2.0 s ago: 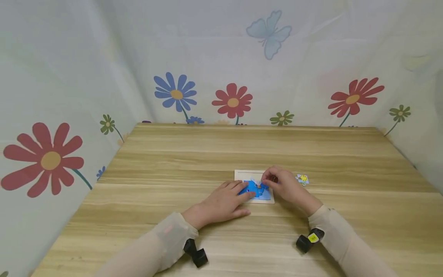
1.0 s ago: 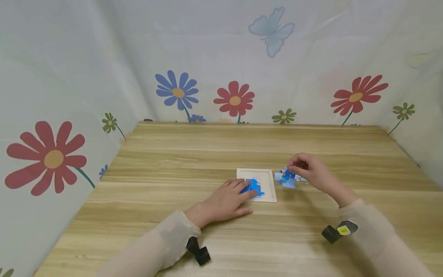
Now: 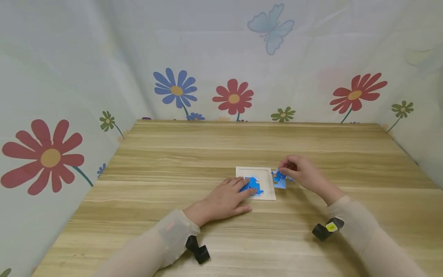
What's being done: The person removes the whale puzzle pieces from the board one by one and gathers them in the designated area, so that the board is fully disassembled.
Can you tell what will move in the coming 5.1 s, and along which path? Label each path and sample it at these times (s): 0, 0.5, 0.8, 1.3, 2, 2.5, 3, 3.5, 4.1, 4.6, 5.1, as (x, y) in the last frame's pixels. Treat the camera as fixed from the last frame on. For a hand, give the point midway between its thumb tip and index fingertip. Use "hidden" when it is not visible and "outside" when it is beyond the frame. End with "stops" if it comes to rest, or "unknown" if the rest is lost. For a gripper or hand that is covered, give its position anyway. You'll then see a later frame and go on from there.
blue whale tail puzzle piece: (278, 175) (267, 181) (265, 182) (265, 182) (264, 182) (273, 174) (284, 173) (292, 177) (301, 184) stops
light blue corner puzzle piece: (280, 184) (269, 189) (267, 190) stops
right hand: (274, 169) (262, 173) (260, 175) (259, 177) (260, 175) (268, 167) (280, 167) (288, 172) (295, 178) (298, 180) (298, 182)

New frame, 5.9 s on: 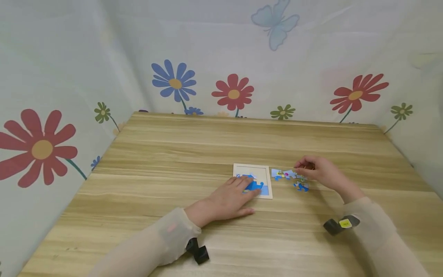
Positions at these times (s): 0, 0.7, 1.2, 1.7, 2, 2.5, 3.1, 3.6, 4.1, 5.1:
solid blue whale body puzzle piece: (251, 178) (251, 178) (251, 178) (251, 178) (251, 178) (252, 179) (252, 179) (252, 178) (257, 174) (276, 175)
right hand: (289, 169) (269, 166) (255, 169) (247, 173) (246, 174) (247, 173) (248, 173) (249, 171) (254, 166) (273, 166)

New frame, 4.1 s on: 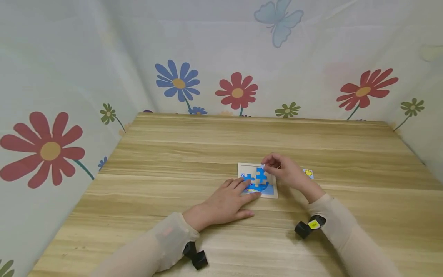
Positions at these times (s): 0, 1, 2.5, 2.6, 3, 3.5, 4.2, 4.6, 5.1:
solid blue whale body puzzle piece: (261, 174) (281, 175) (295, 186) stops
right hand: (259, 166) (277, 165) (290, 178) (291, 178) (291, 178) (291, 167) (275, 163) (262, 164) (250, 171)

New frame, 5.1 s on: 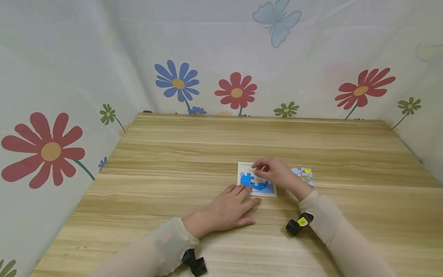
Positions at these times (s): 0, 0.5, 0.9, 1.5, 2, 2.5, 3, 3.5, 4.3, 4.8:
blue whale head puzzle piece: (246, 178) (246, 178) (246, 178) (247, 177) (248, 172) (256, 167) (263, 167) (272, 170) (282, 178) (282, 182)
right hand: (249, 170) (246, 174) (246, 174) (246, 172) (248, 168) (255, 164) (262, 163) (270, 165) (280, 172) (280, 177)

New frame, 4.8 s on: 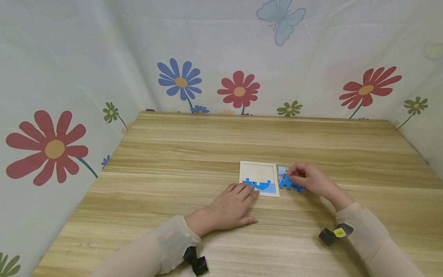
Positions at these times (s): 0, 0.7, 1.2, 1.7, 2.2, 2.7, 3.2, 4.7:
right hand: (283, 177) (281, 178) (279, 176) (268, 177) (265, 180) (266, 181) (266, 180) (271, 175)

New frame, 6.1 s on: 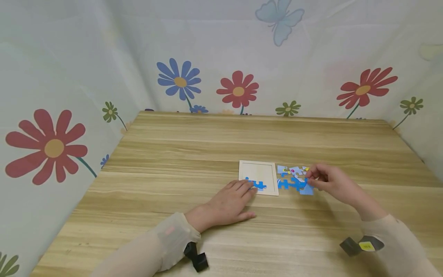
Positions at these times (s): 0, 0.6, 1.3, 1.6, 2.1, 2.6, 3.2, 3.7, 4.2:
light blue corner puzzle piece: (305, 188) (316, 196) (316, 199) stops
right hand: (301, 179) (310, 186) (309, 191) (308, 192) (303, 185) (288, 179) (270, 178) (261, 181) (259, 183)

